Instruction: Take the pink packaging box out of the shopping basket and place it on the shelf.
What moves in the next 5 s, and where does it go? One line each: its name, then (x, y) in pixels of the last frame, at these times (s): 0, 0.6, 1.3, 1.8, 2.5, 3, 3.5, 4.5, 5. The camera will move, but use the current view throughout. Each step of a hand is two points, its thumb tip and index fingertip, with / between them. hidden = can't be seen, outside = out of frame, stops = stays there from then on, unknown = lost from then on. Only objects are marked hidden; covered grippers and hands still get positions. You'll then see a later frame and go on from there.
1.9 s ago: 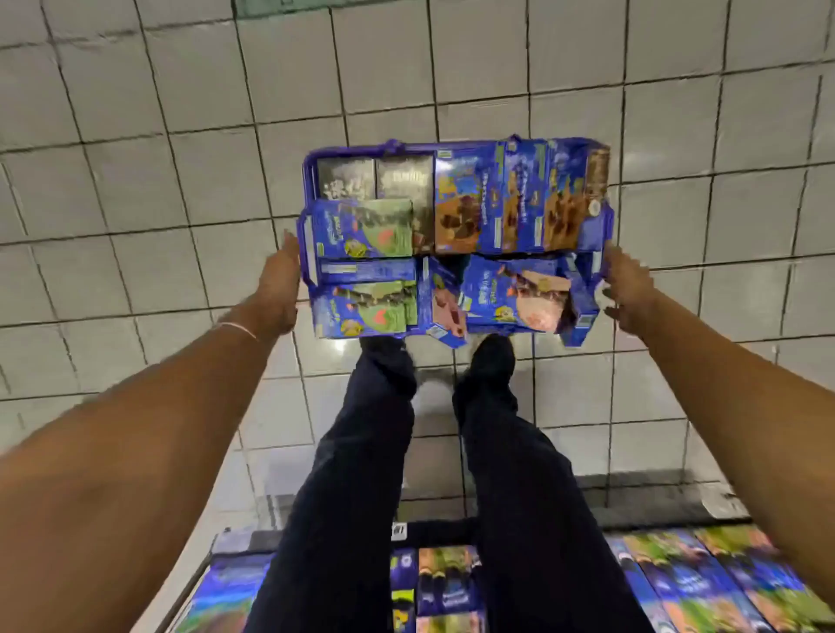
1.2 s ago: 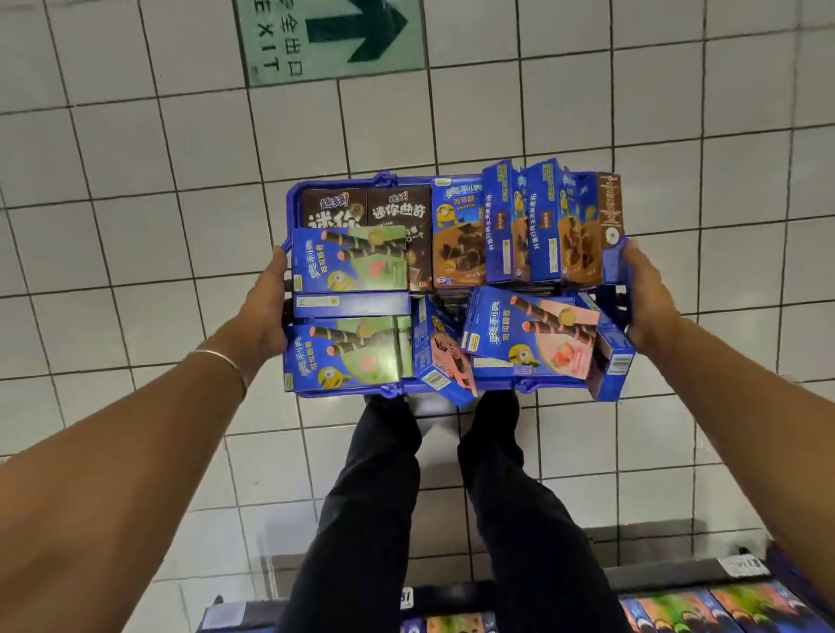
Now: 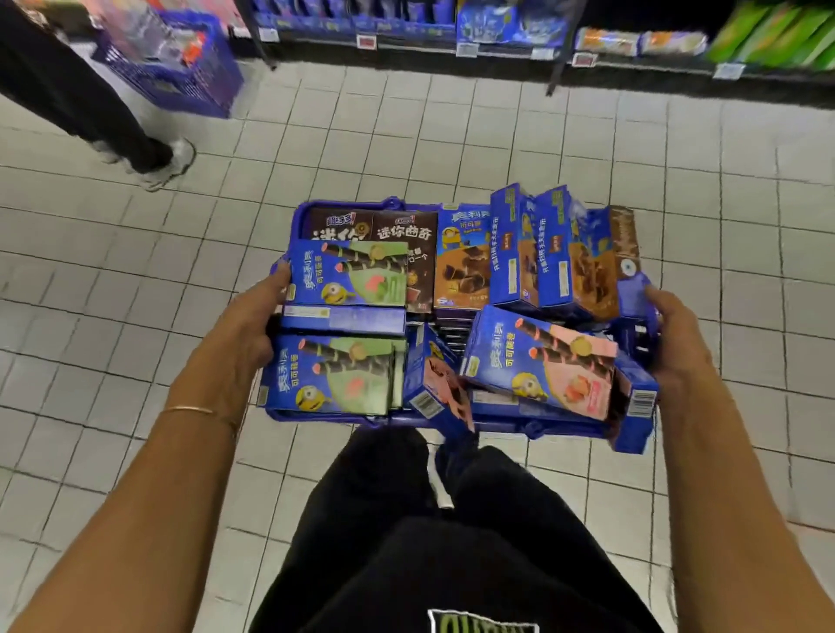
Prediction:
blue shopping basket: (463, 317) (381, 52) outside (421, 62) stops
pink and blue wafer roll box: (539, 363) (439, 65) (446, 2) (444, 70) (444, 63) (432, 48) (406, 24) (395, 22) (404, 27)
pink and blue wafer roll box: (437, 385) (358, 85) (398, 10) (411, 75) (411, 73) (411, 73) (411, 73) (432, 50) (434, 24)
pink and blue wafer roll box: (631, 398) outside outside (439, 34) stops
left hand: (294, 260)/(307, 291) (256, 1)/(270, 37) outside (370, 40)/(374, 50) (372, 27)/(356, 38) (414, 24)/(408, 26) (406, 21)/(410, 18) (383, 6)/(399, 9) (394, 9)/(410, 17)
right hand: (642, 287)/(620, 301) (523, 11)/(510, 34) outside (480, 51)/(474, 60) (451, 38)/(471, 41) (424, 57)/(445, 44) (412, 20)/(424, 20) (442, 51)/(445, 49) (434, 42)/(442, 34)

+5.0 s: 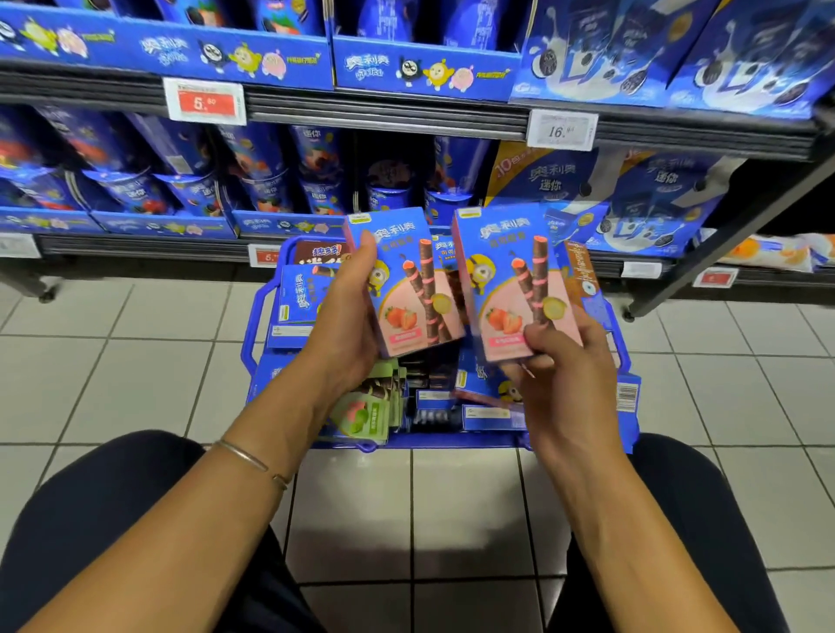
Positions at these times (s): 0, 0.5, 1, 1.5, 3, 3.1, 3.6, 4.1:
pink and blue wafer roll box: (404, 281) (389, 276) (378, 279) hidden (400, 262) (405, 264) hidden hidden
pink and blue wafer roll box: (515, 281) (441, 285) (425, 279) (413, 269) (415, 269) (419, 271) hidden hidden
pink and blue wafer roll box: (493, 380) (493, 380) (510, 371) (494, 369) (470, 286) (471, 286) hidden hidden
pink and blue wafer roll box: (625, 409) (625, 409) (625, 409) (625, 409) (625, 409) (625, 409) (625, 409) (623, 389)
left hand: (373, 237)/(418, 250) (448, 287)/(425, 269) (422, 268)/(403, 268) (400, 240)/(397, 249) (425, 256)/(414, 268) (426, 259)/(418, 261) (454, 279)/(426, 248) (455, 272)/(437, 257)
right hand: (522, 334)/(536, 304) (451, 340)/(458, 317) (498, 385)/(523, 337) (479, 400)/(516, 346) (479, 284)/(496, 274) (482, 288)/(500, 278) (545, 306)/(552, 299) (628, 374)/(627, 349)

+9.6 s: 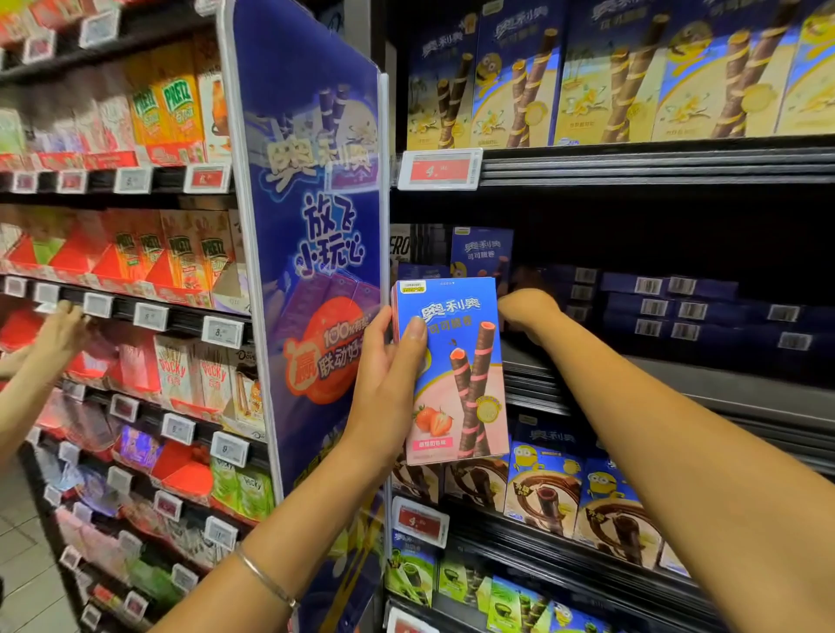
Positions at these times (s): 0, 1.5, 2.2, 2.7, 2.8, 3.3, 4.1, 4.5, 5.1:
pink and blue wafer roll box: hidden hidden hidden hidden hidden (451, 268) (476, 292) (476, 291) (520, 286)
pink and blue wafer roll box: hidden (448, 332) (451, 334) (456, 334) (459, 332) (508, 313) (632, 293) (610, 289) (610, 290)
pink and blue wafer roll box: (451, 369) (566, 289) (544, 284) (541, 283) (553, 282) stops
left hand: (424, 326)/(422, 315) (427, 291)/(430, 297) (427, 290)/(428, 300) (425, 290)/(434, 302) (429, 285)/(437, 299) (468, 264)/(473, 282) (453, 268)/(445, 273) (450, 266)/(444, 269) (495, 258)/(486, 261)
right hand: (497, 307)/(506, 300) (569, 308)/(586, 310) (561, 311)/(564, 296) (560, 298)/(568, 307) (555, 270)/(574, 288) (532, 316)/(538, 304) (655, 304)/(659, 292) (616, 295)/(635, 291) (583, 273)/(597, 263)

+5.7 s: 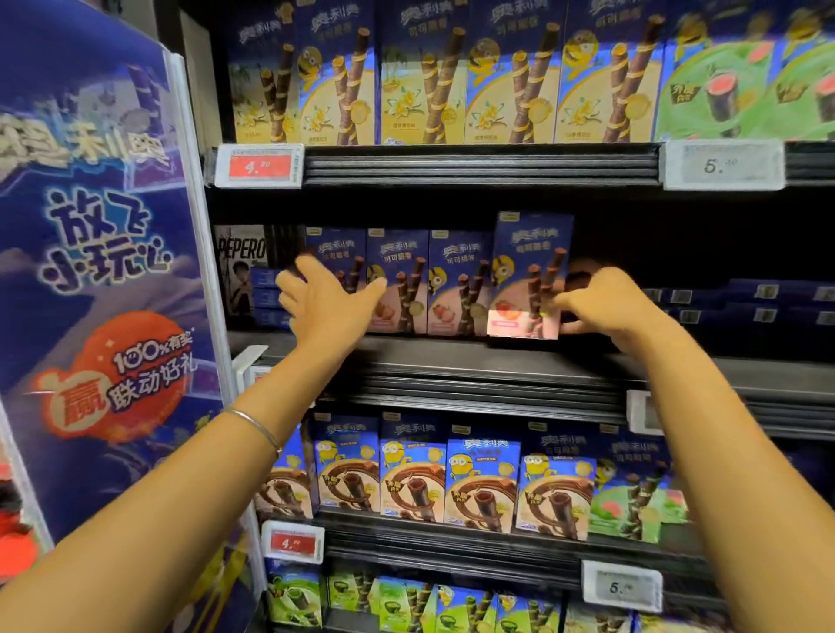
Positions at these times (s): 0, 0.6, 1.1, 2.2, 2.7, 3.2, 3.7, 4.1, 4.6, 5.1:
pink and blue wafer roll box: (528, 275) (522, 285) (522, 286) (524, 285) (586, 303) hidden hidden hidden hidden hidden
pink and blue wafer roll box: (334, 278) (336, 278) (337, 279) (342, 279) (402, 299) hidden hidden hidden hidden hidden
left hand: (384, 279)/(310, 264) (362, 297)/(273, 272) (363, 304)/(285, 277) (400, 284)/(345, 276) (504, 352)/(443, 316) outside outside outside outside outside
right hand: (551, 310)/(550, 301) (544, 310)/(554, 292) (544, 312)/(550, 284) (538, 309)/(546, 310) (697, 357)/(693, 325) outside outside outside outside outside

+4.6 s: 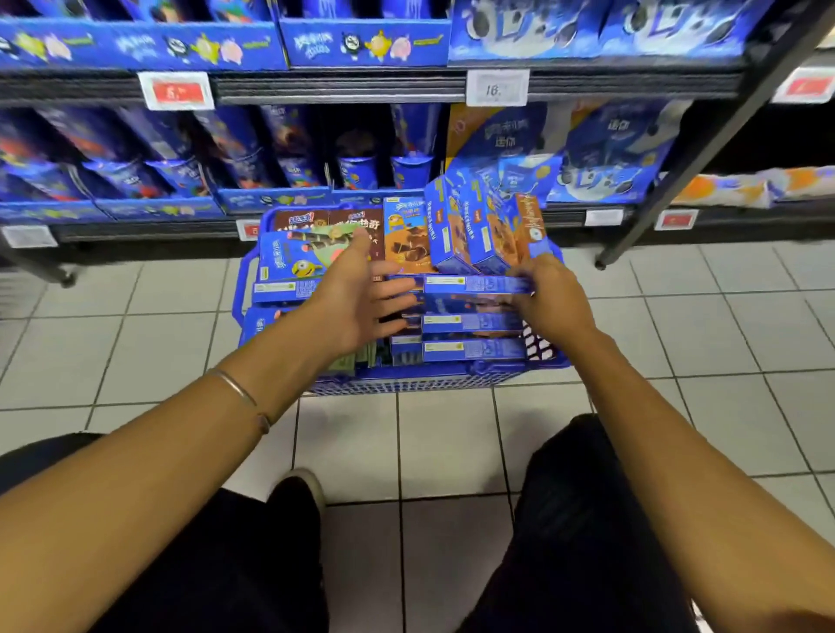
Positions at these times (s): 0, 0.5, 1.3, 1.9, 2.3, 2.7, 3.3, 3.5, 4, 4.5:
pink and blue wafer roll box: (475, 286) (397, 213) (366, 219) (366, 226) (352, 242) hidden hidden hidden hidden hidden
pink and blue wafer roll box: (471, 322) (471, 322) (444, 309) (456, 234) (402, 237) (379, 237) (368, 236) (368, 237) (371, 238) (374, 240)
pink and blue wafer roll box: (472, 348) (472, 348) (472, 348) (472, 348) (472, 348) (472, 348) (457, 347) (456, 347) (443, 318) (486, 230)
left hand: (362, 228)/(405, 268) (371, 203)/(399, 218) (307, 193)/(354, 198) (315, 187)/(367, 200) (352, 195)/(404, 213) (378, 216)/(380, 232) (371, 215)/(389, 235) (370, 216)/(387, 237) (374, 217)/(391, 235) (380, 220)/(389, 242)
right hand: (509, 297)/(508, 278) (442, 256)/(441, 252) (449, 314)/(449, 296) (487, 198)/(470, 213) (436, 199)/(425, 224) (457, 219)/(442, 238) (446, 345)/(460, 330) (446, 345)/(461, 344) (456, 303)/(457, 311) (532, 203)/(501, 216)

